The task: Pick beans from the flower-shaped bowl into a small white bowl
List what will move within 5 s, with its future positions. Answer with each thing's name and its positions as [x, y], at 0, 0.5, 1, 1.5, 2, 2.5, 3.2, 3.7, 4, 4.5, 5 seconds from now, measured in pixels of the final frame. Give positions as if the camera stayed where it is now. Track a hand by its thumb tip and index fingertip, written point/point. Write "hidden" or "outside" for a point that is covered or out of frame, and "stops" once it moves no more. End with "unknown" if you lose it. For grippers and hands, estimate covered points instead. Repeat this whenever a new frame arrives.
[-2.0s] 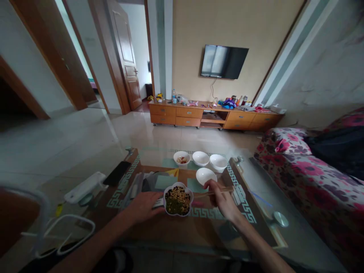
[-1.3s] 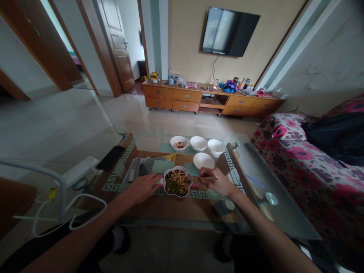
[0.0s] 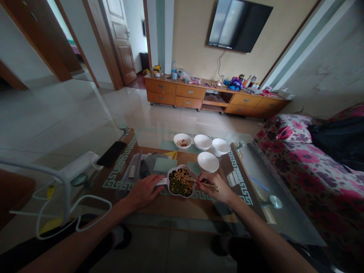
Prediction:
wooden chopsticks: [202, 184] [201, 183] [201, 183] [198, 184] [196, 184] [190, 183] [195, 184] [199, 183] [214, 178] [233, 162] [222, 164]
left hand: [162, 186]/[165, 178] [162, 186]/[164, 179] [163, 187]/[164, 178] [163, 187]/[164, 179] [161, 184]/[165, 179] [161, 185]/[164, 180] [162, 186]/[165, 179] [163, 187]/[165, 179] [163, 187]/[164, 178] [167, 184]/[168, 177] [173, 173]/[172, 173]
right hand: [197, 184]/[200, 187] [198, 184]/[201, 187] [197, 184]/[200, 186] [195, 184]/[198, 189] [192, 183]/[192, 187] [189, 184]/[189, 187] [192, 183]/[193, 187] [196, 181]/[198, 186] [205, 171]/[204, 178] [227, 158]/[224, 155] [217, 165]/[215, 161]

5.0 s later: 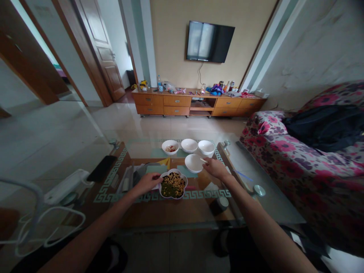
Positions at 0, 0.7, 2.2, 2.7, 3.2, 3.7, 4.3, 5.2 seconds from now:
flower-shaped bowl of beans: [173, 185] [161, 181] [157, 179] [157, 179] [157, 181] [160, 188] stops
wooden chopsticks: [209, 164] [206, 167] [215, 163] [213, 169] [213, 169] [183, 185] [177, 187] [179, 184]
small white bowl: [195, 163] [190, 168] [180, 177] stops
left hand: [164, 179]/[164, 179] [148, 181]/[150, 180] [152, 184]/[148, 196] [149, 184]/[147, 197] [150, 185]/[146, 198] [151, 193]/[146, 206] stops
right hand: [204, 165]/[203, 162] [201, 169]/[200, 166] [210, 160]/[205, 163] [209, 160]/[208, 172] [206, 168]/[213, 173] [176, 186]/[181, 189] [171, 187]/[177, 191] [173, 185]/[178, 188]

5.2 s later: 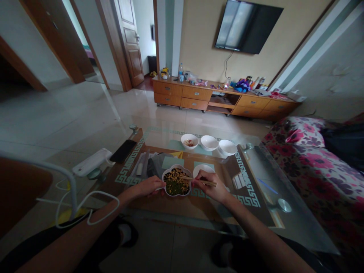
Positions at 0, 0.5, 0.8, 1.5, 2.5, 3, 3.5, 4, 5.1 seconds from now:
wooden chopsticks: [198, 181] [197, 181] [197, 181] [196, 182] [204, 177] [224, 182] [218, 180] [215, 180] [196, 186]
right hand: [193, 180]/[197, 185] [191, 181]/[196, 186] [191, 181]/[196, 186] [191, 182]/[195, 186] [198, 176]/[201, 181] [218, 180]/[223, 185] [212, 179]/[216, 184] [210, 179]/[214, 185] [193, 187]/[196, 192]

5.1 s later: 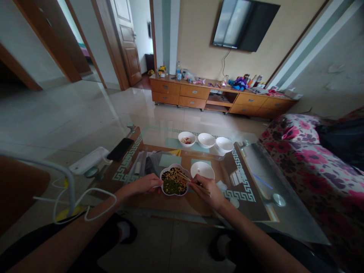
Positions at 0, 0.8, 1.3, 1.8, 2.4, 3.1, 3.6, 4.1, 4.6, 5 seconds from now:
flower-shaped bowl of beans: [175, 180] [175, 180] [175, 181] [175, 180] [173, 176] [175, 173] [171, 173] [174, 177] [176, 181] [175, 185]
wooden chopsticks: [193, 182] [192, 183] [193, 185] [196, 181] [228, 173] [220, 179] [220, 179] [208, 190] [196, 189] [194, 191]
left hand: [165, 183]/[158, 193] [164, 183]/[157, 193] [164, 183]/[157, 193] [165, 182]/[157, 192] [165, 178]/[159, 188] [166, 175]/[158, 180] [157, 169]/[156, 161] [162, 173]/[164, 167] [163, 176]/[165, 172] [163, 180]/[164, 176]
right hand: [190, 184]/[193, 188] [189, 183]/[194, 188] [189, 184]/[192, 189] [193, 180]/[196, 185] [222, 168]/[223, 172] [215, 175]/[216, 180] [215, 175]/[217, 182] [201, 184]/[202, 190] [192, 186]/[193, 191] [191, 188]/[192, 192]

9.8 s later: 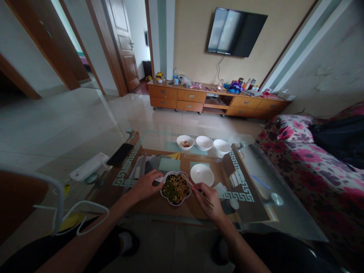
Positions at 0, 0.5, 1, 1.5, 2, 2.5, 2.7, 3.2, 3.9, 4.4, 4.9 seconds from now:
wooden chopsticks: [197, 190] [218, 187] [199, 195] [197, 194] [199, 196] [198, 197] [197, 197] [209, 191] [216, 185] [204, 196] [202, 192]
left hand: [162, 182]/[163, 179] [162, 182]/[165, 177] [163, 182]/[165, 178] [163, 182]/[165, 179] [163, 182]/[165, 179] [164, 182]/[166, 179] [164, 182]/[166, 179] [164, 182]/[166, 179] [164, 182]/[166, 178] [161, 183]/[160, 181] [160, 175]/[152, 169]
right hand: [194, 189]/[193, 191] [212, 182]/[212, 186] [195, 191]/[195, 196] [193, 193]/[194, 198] [195, 192]/[196, 197] [194, 193]/[195, 199] [193, 193]/[194, 199] [204, 187]/[204, 192] [210, 181]/[211, 186] [199, 193]/[200, 197] [196, 188]/[197, 192]

